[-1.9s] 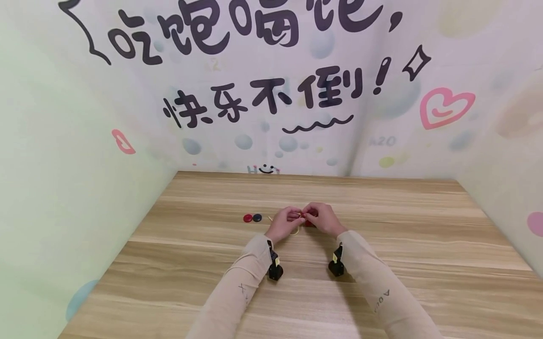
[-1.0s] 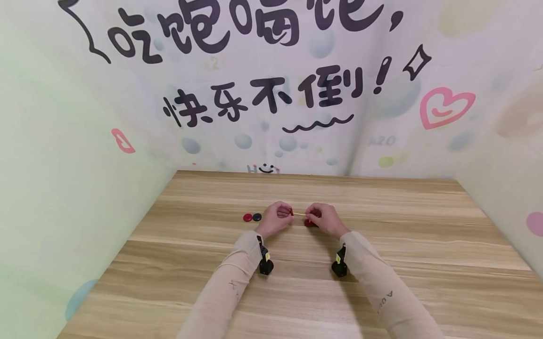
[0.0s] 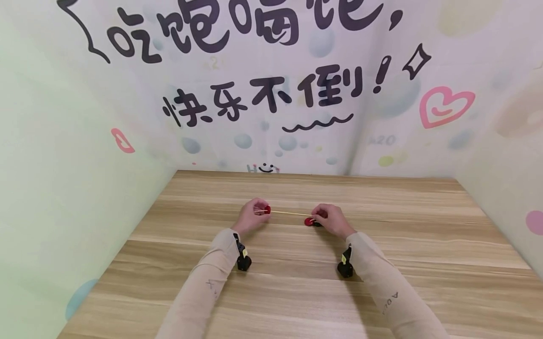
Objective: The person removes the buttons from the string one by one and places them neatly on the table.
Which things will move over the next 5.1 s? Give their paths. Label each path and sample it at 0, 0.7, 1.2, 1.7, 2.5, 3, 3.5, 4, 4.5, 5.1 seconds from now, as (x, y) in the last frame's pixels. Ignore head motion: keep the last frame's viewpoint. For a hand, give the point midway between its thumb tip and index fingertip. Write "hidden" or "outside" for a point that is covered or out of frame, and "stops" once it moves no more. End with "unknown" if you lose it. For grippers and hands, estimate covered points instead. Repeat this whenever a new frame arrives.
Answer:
red button: (267, 209) (251, 212) (238, 212) (237, 215) stops
yellow string: (288, 213) (285, 220) (286, 220) (286, 220) (286, 220) (286, 220) (288, 221) (302, 216) stops
left hand: (268, 211) (251, 214) (240, 213) (242, 214) (240, 216) (243, 208) (273, 202) (300, 212) stops

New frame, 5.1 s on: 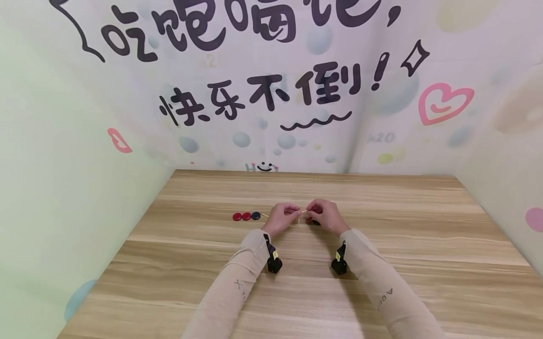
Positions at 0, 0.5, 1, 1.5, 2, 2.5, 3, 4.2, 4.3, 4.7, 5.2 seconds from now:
red button: (309, 220) (309, 220) (306, 220) (307, 219) (310, 216) (310, 211) (310, 213) (306, 210) (306, 210) (303, 211) (292, 210)
yellow string: (302, 212) (302, 221) (302, 223) (301, 224) (300, 223) (300, 221) (300, 222) (303, 227) (303, 227) (302, 227) (305, 213)

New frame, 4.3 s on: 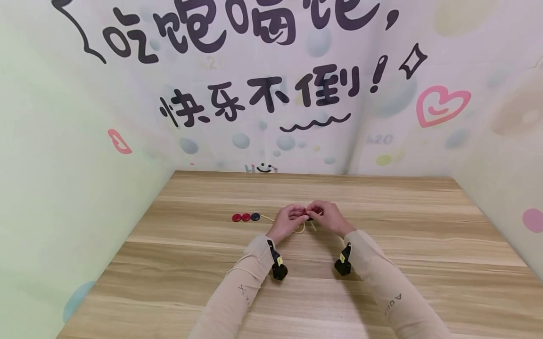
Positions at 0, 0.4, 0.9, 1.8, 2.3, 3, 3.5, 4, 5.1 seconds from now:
red button: (305, 211) (302, 212) (291, 211) (266, 207) (254, 210) (235, 212) (227, 216) stops
yellow string: (303, 228) (301, 228) (304, 213) (296, 213) (297, 224) (305, 223) stops
left hand: (305, 213) (304, 214) (292, 212) (268, 209) (256, 213) (237, 212) (229, 216) (228, 216) (257, 211)
right hand: (305, 212) (308, 213) (314, 214) (325, 217) (330, 217) (338, 218) (337, 218) (338, 219) (333, 219)

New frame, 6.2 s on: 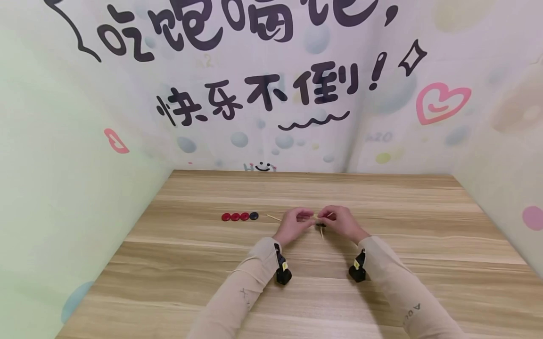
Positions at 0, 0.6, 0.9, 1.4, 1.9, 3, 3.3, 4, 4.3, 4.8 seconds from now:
black button: (321, 224) (321, 224) (321, 224) (321, 224) (315, 223) (314, 220) (314, 220) (312, 218) (307, 219) (291, 216)
yellow string: (315, 218) (313, 219) (313, 219) (313, 219) (306, 228) (306, 227) (306, 228) (306, 232) (312, 217) (309, 216)
left hand: (313, 217) (314, 219) (312, 220) (311, 220) (312, 217) (311, 214) (309, 219) (314, 217) (309, 217) (293, 215)

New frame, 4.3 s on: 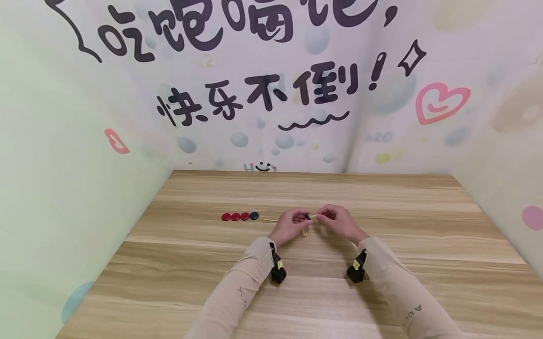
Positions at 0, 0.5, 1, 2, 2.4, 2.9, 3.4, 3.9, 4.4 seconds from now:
black button: (307, 217) (291, 214) (277, 211) (255, 219) (248, 220) (234, 217) (222, 215) (213, 216) (213, 216)
yellow string: (312, 217) (309, 215) (306, 215) (302, 223) (305, 234) (307, 232) (314, 231) stops
left hand: (309, 217) (293, 214) (278, 212) (256, 219) (250, 221) (236, 217) (224, 214) (215, 215) (215, 216)
right hand: (316, 216) (324, 217) (332, 220) (346, 226) (348, 228) (352, 228) (356, 229) stops

